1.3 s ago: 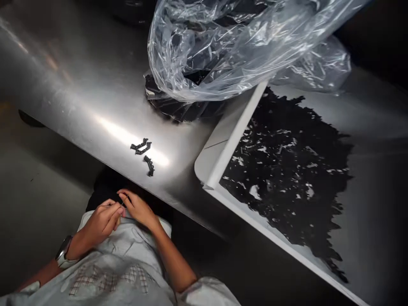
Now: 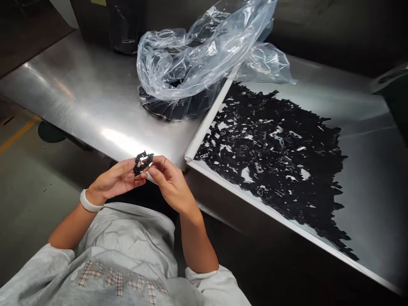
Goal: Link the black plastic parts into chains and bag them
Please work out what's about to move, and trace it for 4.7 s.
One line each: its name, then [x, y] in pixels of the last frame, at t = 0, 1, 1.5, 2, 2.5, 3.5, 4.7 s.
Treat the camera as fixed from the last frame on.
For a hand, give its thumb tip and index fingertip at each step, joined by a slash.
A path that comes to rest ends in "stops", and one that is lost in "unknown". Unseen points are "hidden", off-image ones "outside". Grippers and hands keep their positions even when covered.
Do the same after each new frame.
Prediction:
bunch of black plastic parts: [143, 163] [155, 185] [163, 197] [159, 205] [151, 210] [148, 198] [146, 191]
single black plastic part: hidden hidden [181, 216] [179, 206] [168, 207] [164, 214] [173, 207]
thin metal pick: [164, 162] [190, 203] [206, 230] hidden hidden [189, 245] [217, 231]
right hand: [144, 166]/[142, 167] [284, 240]/[278, 240] [187, 206]/[181, 205] [182, 201]/[174, 195] [165, 202]/[163, 207] [162, 213]/[159, 214] [176, 213]/[173, 200]

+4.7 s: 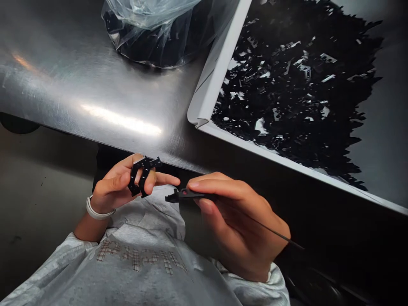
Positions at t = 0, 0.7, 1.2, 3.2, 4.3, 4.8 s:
bunch of black plastic parts: [143, 174] [149, 183] [149, 184] [158, 184] [165, 160] [173, 181]
single black plastic part: [186, 196] [170, 181] [162, 183] hidden hidden hidden
thin metal pick: [268, 228] [199, 186] [195, 172] [227, 180] [315, 224] [298, 228]
left hand: [131, 171]/[132, 183] [139, 175]/[140, 188] [140, 176]/[144, 192] [142, 180]/[142, 194] [140, 152]/[142, 176] [133, 174]/[144, 194]
right hand: [190, 199]/[186, 189] [166, 187]/[167, 187] [164, 177]/[167, 181] [216, 182]/[236, 165] [215, 183]/[227, 180] unknown

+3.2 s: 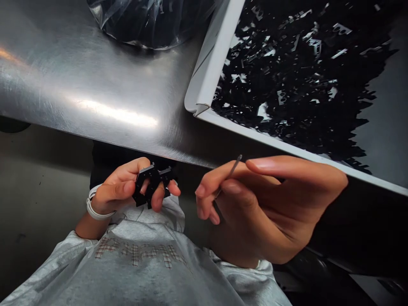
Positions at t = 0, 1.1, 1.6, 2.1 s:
bunch of black plastic parts: [152, 182] [157, 155] [167, 179] [163, 183]
left hand: [133, 178]/[136, 192] [125, 148]/[133, 174] [118, 175]/[134, 195] [133, 183]/[143, 194]
right hand: [216, 177]/[240, 157] [215, 178]/[229, 175] unknown

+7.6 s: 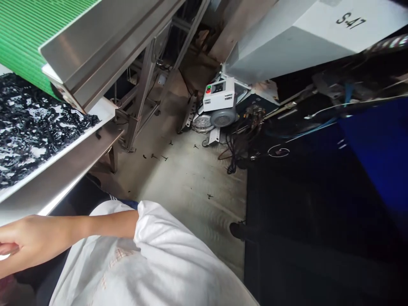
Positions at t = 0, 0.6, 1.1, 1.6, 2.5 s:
thin metal pick: hidden [26, 222] [11, 217] outside outside

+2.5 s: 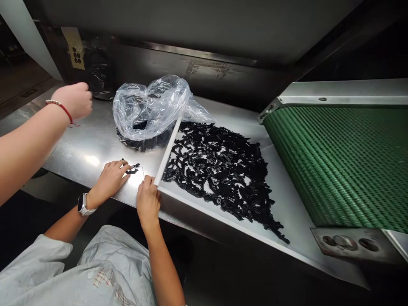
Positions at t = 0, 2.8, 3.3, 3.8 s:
bunch of black plastic parts: [132, 169] [123, 166] stops

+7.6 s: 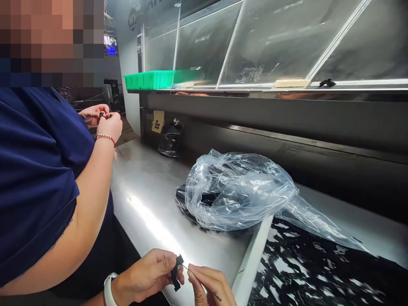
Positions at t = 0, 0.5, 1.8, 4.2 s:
bunch of black plastic parts: [177, 272] [158, 255] [163, 237] hidden
thin metal pick: hidden outside [179, 250] hidden
left hand: [172, 254]/[181, 280] [160, 242]/[160, 257] [168, 224]/[172, 226] unknown

